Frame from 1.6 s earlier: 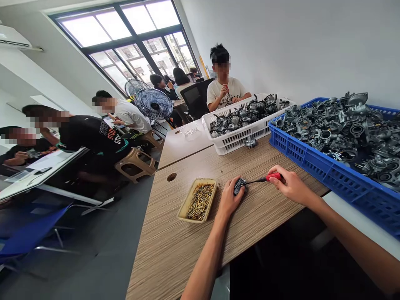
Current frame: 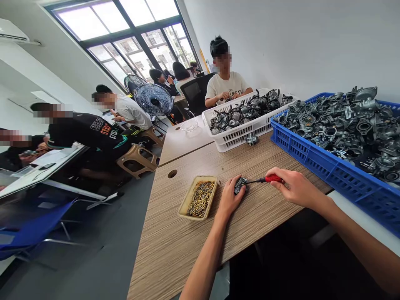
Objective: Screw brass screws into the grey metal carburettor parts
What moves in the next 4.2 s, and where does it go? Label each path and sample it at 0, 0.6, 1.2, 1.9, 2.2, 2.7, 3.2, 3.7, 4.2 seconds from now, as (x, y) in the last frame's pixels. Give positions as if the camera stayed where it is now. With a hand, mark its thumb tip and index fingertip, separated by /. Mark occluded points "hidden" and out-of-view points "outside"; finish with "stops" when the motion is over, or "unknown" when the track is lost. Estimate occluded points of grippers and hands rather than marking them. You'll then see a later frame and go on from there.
right hand: (272, 182)/(265, 179) (271, 183)/(264, 181) (268, 177)/(267, 178) (264, 181)/(264, 182) (262, 181)/(262, 182) stops

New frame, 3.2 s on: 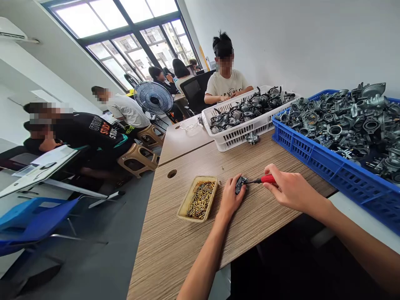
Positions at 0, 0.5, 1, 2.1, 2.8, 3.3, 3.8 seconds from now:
red-handled screwdriver: (262, 180) (262, 179) (264, 177) (262, 169) stops
grey metal carburettor part: (241, 183) (241, 183) (242, 182) (241, 183) (277, 174) outside hidden
right hand: (265, 182)/(266, 180) (265, 182)/(269, 179) (264, 180)/(272, 178) (255, 183)/(255, 166) (270, 188)/(269, 163) outside unknown

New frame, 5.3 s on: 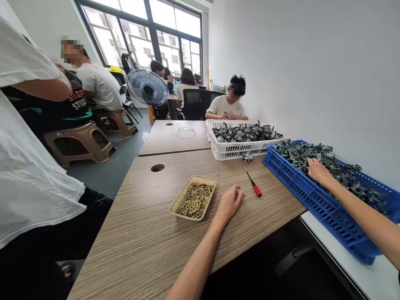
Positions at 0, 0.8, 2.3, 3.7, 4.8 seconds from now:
grey metal carburettor part: hidden (284, 166) (239, 192) stops
left hand: (242, 191)/(242, 189) (242, 190)/(241, 187) (242, 191)/(240, 187) (197, 196)/(201, 198) (195, 193)/(201, 193)
right hand: (308, 167)/(306, 164) (291, 168)/(288, 162) (256, 195)/(258, 200) (263, 190)/(263, 192) (264, 191)/(263, 193)

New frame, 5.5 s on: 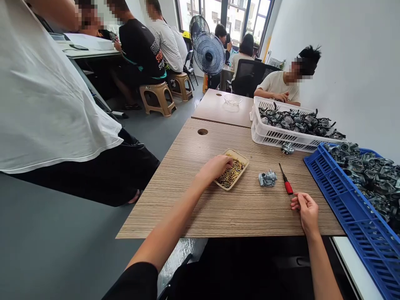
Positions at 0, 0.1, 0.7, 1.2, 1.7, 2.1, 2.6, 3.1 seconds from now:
left hand: (229, 165)/(231, 168) (229, 165)/(231, 168) (230, 165)/(232, 169) (229, 166)/(231, 170) (231, 167)/(232, 170) (231, 169)/(232, 171) (228, 170)/(230, 172) (264, 186)/(266, 188)

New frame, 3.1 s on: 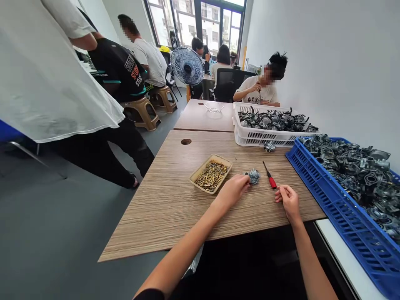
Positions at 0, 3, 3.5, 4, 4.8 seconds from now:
right hand: (279, 185)/(277, 189) (271, 192)/(270, 197) (271, 190)/(271, 194) (271, 187)/(271, 193) (263, 189)/(266, 195)

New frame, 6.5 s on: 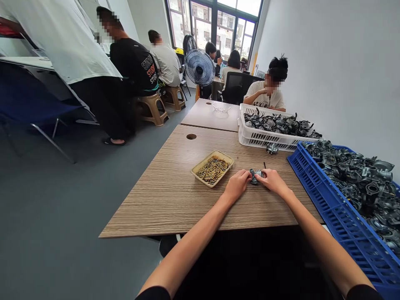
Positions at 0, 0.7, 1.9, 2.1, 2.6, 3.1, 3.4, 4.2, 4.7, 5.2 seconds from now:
red-handled screwdriver: (265, 166) (265, 166) (279, 197) (277, 198) (275, 199) (275, 199) (274, 196) (275, 190) stops
grey metal carburettor part: (255, 176) (255, 175) (251, 175) (251, 175) (251, 175) (250, 175) (248, 174) stops
left hand: (249, 178)/(251, 179) (254, 181)/(254, 175) (252, 179)/(251, 170) (251, 179)/(250, 170) (251, 180)/(251, 169) (251, 180)/(250, 168) (250, 181)/(247, 167) stops
right hand: (255, 175)/(262, 181) (254, 175)/(256, 174) (281, 199)/(276, 197) (279, 201)/(276, 198) (276, 201)/(274, 198) (276, 200)/(274, 198) (274, 199)/(274, 192) (277, 193)/(280, 191) stops

